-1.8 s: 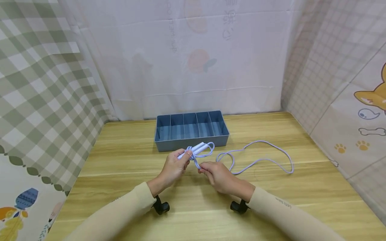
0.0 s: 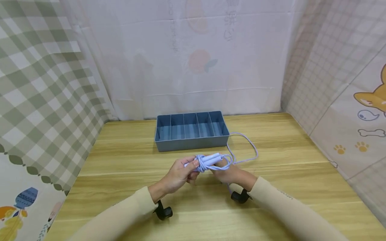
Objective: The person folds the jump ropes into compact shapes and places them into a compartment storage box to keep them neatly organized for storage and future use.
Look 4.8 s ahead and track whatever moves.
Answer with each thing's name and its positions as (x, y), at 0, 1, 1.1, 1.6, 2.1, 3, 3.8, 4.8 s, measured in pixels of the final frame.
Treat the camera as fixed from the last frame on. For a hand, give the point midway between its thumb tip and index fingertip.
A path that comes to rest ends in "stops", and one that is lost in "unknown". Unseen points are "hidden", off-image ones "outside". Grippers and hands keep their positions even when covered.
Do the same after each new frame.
lavender jump rope: (204, 163) (196, 154) (196, 154) (196, 157) (198, 162) (209, 184) (194, 149) (198, 172)
left hand: (204, 165) (197, 159) (197, 160) (196, 162) (196, 169) (204, 189) (196, 157) (194, 175)
right hand: (204, 167) (210, 176) (210, 177) (211, 179) (218, 175) (219, 168) (209, 172) (222, 165)

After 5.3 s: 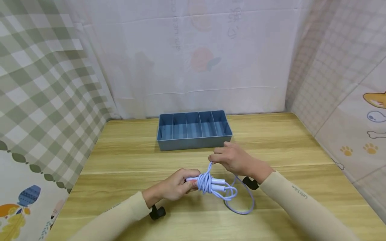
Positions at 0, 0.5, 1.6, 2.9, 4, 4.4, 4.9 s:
lavender jump rope: (206, 183) (198, 154) (189, 147) (203, 194) (189, 147) (193, 157) (202, 174)
left hand: (202, 186) (200, 161) (187, 153) (199, 198) (187, 153) (190, 161) (199, 177)
right hand: (217, 163) (213, 166) (215, 186) (225, 170) (211, 175) (212, 179) (213, 168)

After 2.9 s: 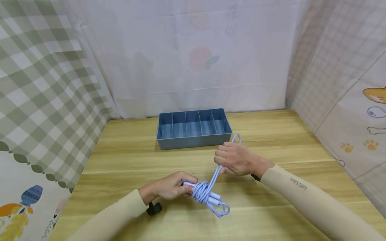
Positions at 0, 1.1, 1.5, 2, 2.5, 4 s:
lavender jump rope: (203, 193) (188, 146) (193, 156) (201, 172) (205, 175) (195, 153)
left hand: (199, 197) (186, 152) (190, 160) (198, 175) (200, 179) (193, 159)
right hand: (224, 168) (210, 174) (212, 178) (212, 167) (211, 164) (209, 163)

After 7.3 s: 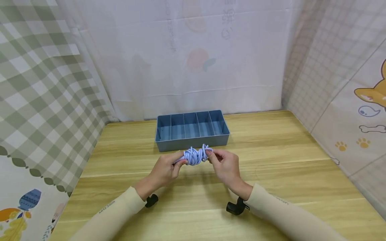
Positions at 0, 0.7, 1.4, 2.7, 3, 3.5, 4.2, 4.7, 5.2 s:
lavender jump rope: (194, 156) (194, 154) (193, 150) (186, 147) (187, 148) (186, 149) (182, 148) stops
left hand: (189, 164) (191, 163) (189, 158) (182, 158) (183, 159) (184, 158) (181, 160) stops
right hand: (211, 154) (198, 165) (196, 165) (211, 155) (213, 155) (217, 152) (223, 147) (227, 143) (229, 135)

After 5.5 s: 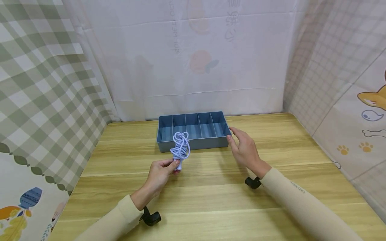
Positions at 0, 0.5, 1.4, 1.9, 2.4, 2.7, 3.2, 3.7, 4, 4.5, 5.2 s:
lavender jump rope: (180, 149) (180, 149) (180, 150) (180, 148) (177, 142) (176, 139) (175, 132) (174, 127) (175, 125) (175, 121) (177, 121)
left hand: (183, 162) (183, 162) (183, 163) (182, 161) (180, 156) (179, 151) (179, 144) (178, 138) (178, 136) (179, 132) (180, 130)

